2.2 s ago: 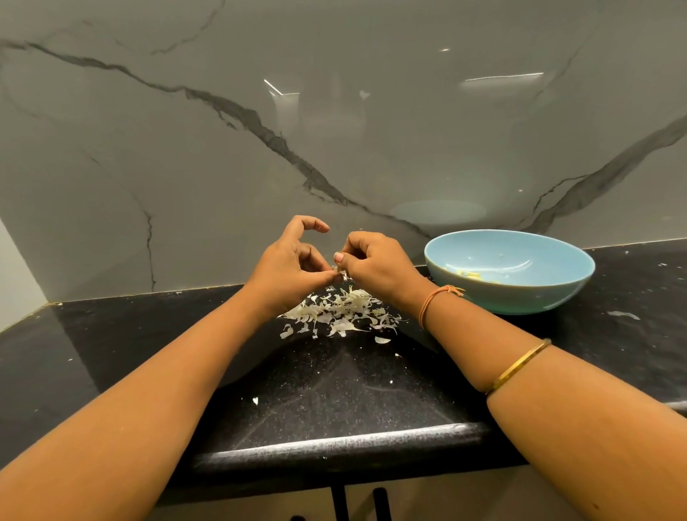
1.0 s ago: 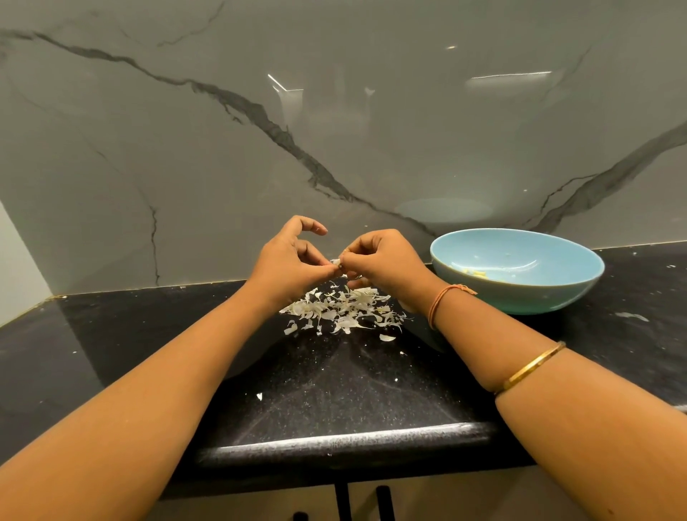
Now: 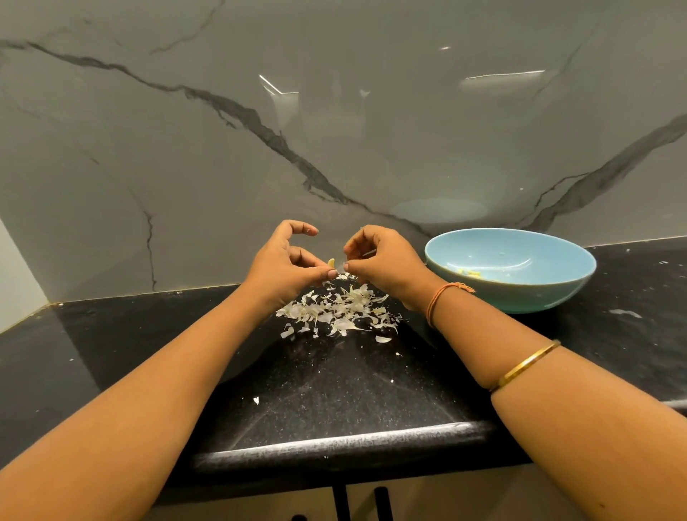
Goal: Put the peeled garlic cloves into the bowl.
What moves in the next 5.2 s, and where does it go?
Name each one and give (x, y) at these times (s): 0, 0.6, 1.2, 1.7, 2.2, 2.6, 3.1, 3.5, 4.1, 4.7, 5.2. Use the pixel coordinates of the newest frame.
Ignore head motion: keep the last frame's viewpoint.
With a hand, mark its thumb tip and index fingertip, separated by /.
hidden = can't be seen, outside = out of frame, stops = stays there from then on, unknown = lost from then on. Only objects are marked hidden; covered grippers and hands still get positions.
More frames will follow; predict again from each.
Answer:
left hand: (337, 273)/(319, 234) (344, 276)/(331, 232) (346, 265)/(341, 268) (340, 273)/(329, 274) (338, 276)/(330, 272) (341, 272)/(334, 267) (334, 264)/(342, 259) (368, 293)/(362, 278) (337, 296)/(338, 290) (310, 279)/(324, 284) (324, 315)/(328, 305)
right hand: (347, 263)/(346, 257) (336, 251)/(345, 269) (342, 251)/(340, 260) (356, 245)/(346, 248) (338, 259)/(337, 249) (329, 258)/(336, 262) (451, 237)/(447, 235) (411, 214)/(396, 215) (332, 308)/(349, 298) (364, 275)/(351, 278) (354, 325)/(353, 303)

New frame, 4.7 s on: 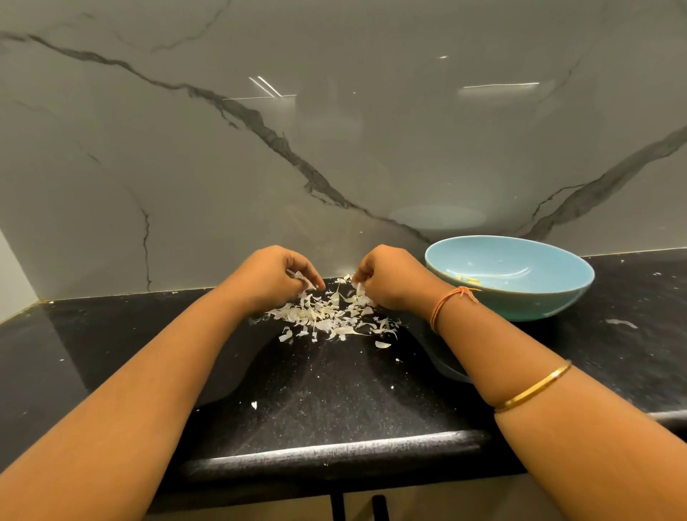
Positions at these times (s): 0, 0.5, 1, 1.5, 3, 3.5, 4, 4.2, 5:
garlic clove: hidden hidden hidden hidden (325, 283) (326, 278) (324, 271) stops
pile of garlic skins: (333, 314) (336, 315) (330, 312) (316, 317) (327, 309) stops
left hand: (310, 282)/(324, 287) (323, 319)/(326, 309) (314, 299)/(313, 294) (312, 303)/(313, 293) (321, 296)/(328, 270) (327, 285)/(325, 279) (329, 279)/(325, 271) (324, 278)/(317, 268) (325, 275)/(319, 273)
right hand: (364, 279)/(350, 282) (353, 329)/(352, 308) (351, 283)/(337, 288) (313, 309)/(308, 307) (325, 281)/(327, 266) (328, 273)/(332, 261) (326, 265)/(333, 265) (338, 273)/(327, 268) (317, 266)/(326, 272)

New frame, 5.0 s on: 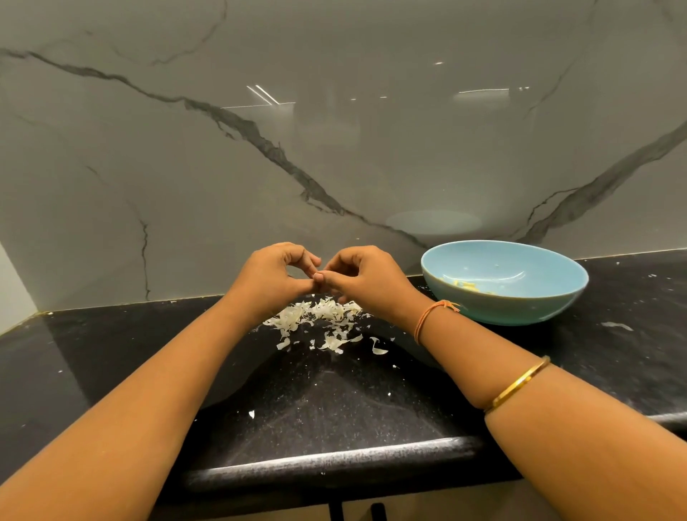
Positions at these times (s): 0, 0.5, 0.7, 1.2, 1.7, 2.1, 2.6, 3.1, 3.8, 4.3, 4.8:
pile of garlic skins: (321, 318) (321, 318) (321, 318) (340, 317) (316, 322) (321, 322) (303, 322) (308, 317) (299, 324) (301, 320) (295, 321)
left hand: (322, 282)/(316, 281) (336, 286)/(333, 282) (330, 283)/(331, 280) (342, 315)/(344, 308) (319, 294)/(319, 289) (316, 296)/(316, 294) (315, 295)/(312, 294) (301, 262)/(301, 264) (309, 316)/(310, 308) (278, 291)/(281, 286) (276, 289)/(290, 285)
right hand: (314, 273)/(323, 279) (390, 215)/(388, 217) (445, 234)/(440, 231) (391, 231)/(377, 237) (344, 307)/(338, 305) (326, 297)/(351, 300) (331, 313)/(334, 311) (332, 271)/(335, 267) (308, 328)/(308, 312) (349, 271)/(339, 272) (320, 277)/(319, 268)

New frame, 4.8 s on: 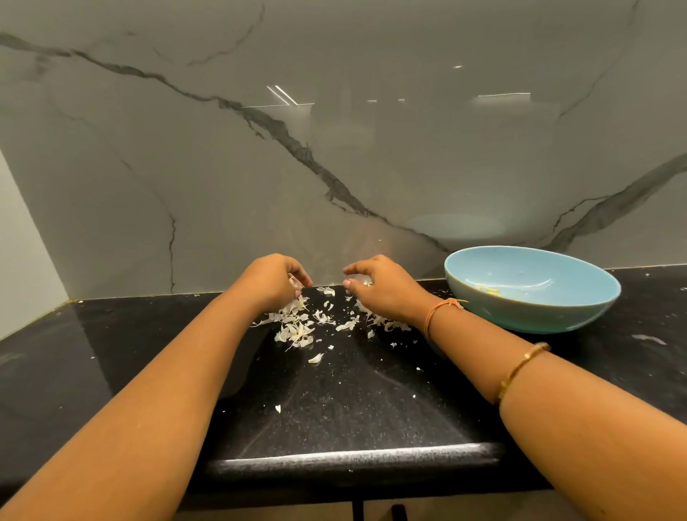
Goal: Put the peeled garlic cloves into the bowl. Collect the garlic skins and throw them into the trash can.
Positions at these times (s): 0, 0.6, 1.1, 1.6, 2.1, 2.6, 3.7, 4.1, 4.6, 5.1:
pile of garlic skins: (317, 319) (293, 315) (324, 315) (315, 315) (331, 314) (321, 316) (290, 308) (351, 258) (336, 286) (235, 468)
left hand: (298, 287)/(312, 284) (279, 294)/(298, 290) (298, 275)/(303, 276) (328, 276)/(336, 283) (317, 285)/(313, 295) (320, 278)/(329, 292) (241, 238)/(255, 242) (250, 241)/(261, 248) (311, 258)/(335, 263) (182, 421)/(228, 392)
right hand: (342, 277)/(341, 268) (329, 312)/(310, 316) (348, 281)/(341, 286) (328, 288)/(335, 303) (349, 285)/(366, 296) (334, 292)/(338, 306) (278, 300)/(300, 305) (340, 255)/(347, 279) (341, 255)/(341, 268) (223, 393)/(191, 431)

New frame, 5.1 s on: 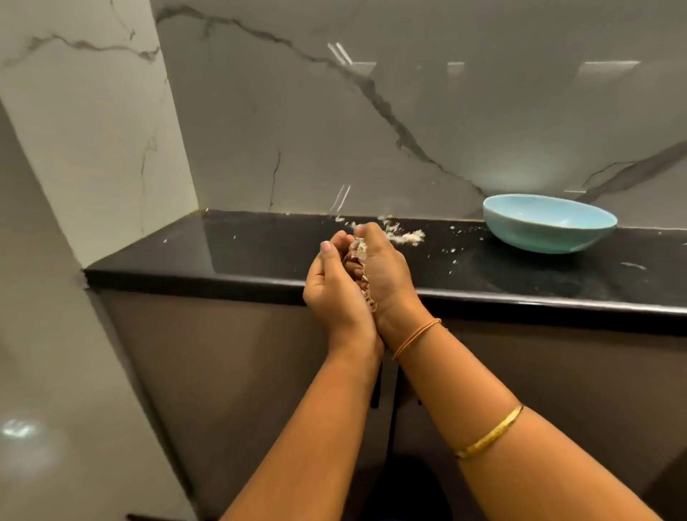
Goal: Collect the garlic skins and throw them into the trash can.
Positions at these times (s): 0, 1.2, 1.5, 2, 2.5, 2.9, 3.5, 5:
pile of garlic skins: (360, 263) outside outside outside hidden hidden hidden hidden
small garlic skin scraps: (401, 234) (401, 234) (401, 234) (401, 234) (401, 234) (401, 234) (401, 234) (413, 255)
left hand: (329, 244)/(352, 234) outside outside outside (223, 489)/(242, 486) (250, 317)/(257, 310) (331, 205)/(323, 222) (408, 198)/(415, 218)
right hand: (350, 233)/(338, 244) outside outside outside (221, 465)/(216, 486) (288, 317)/(260, 315) (426, 222)/(447, 227) (436, 216)/(438, 236)

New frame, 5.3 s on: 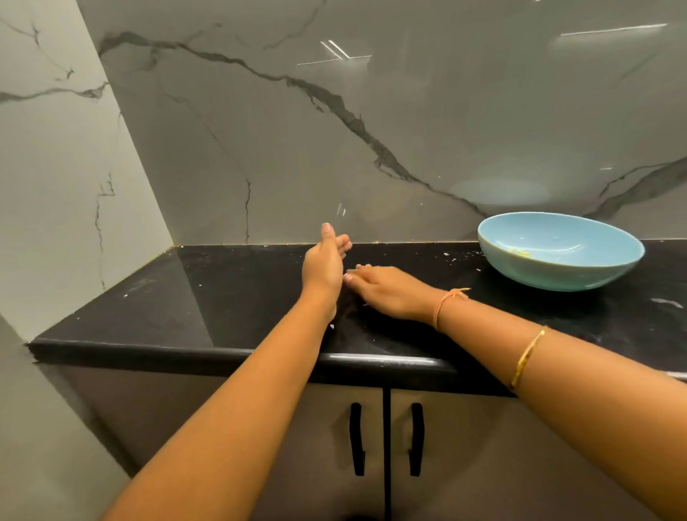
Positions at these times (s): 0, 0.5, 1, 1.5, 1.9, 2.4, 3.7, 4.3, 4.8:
small garlic skin scraps: (392, 298) (382, 304) hidden hidden hidden hidden (384, 402) (357, 398) (358, 394)
left hand: (327, 225)/(348, 238) (329, 248)/(349, 251) (307, 298)/(322, 278) (449, 432)/(495, 459) (417, 376)/(453, 381) (398, 373)/(418, 381) (387, 372)/(419, 371) (361, 369)/(405, 374) (361, 373)/(404, 377)
right hand: (346, 277)/(345, 281) (428, 247)/(437, 271) (335, 313)/(328, 301) (383, 323)/(363, 308) (403, 345)/(372, 316) (392, 424)/(368, 405) (402, 413)/(362, 380) (337, 317)/(336, 295) (352, 310)/(344, 290)

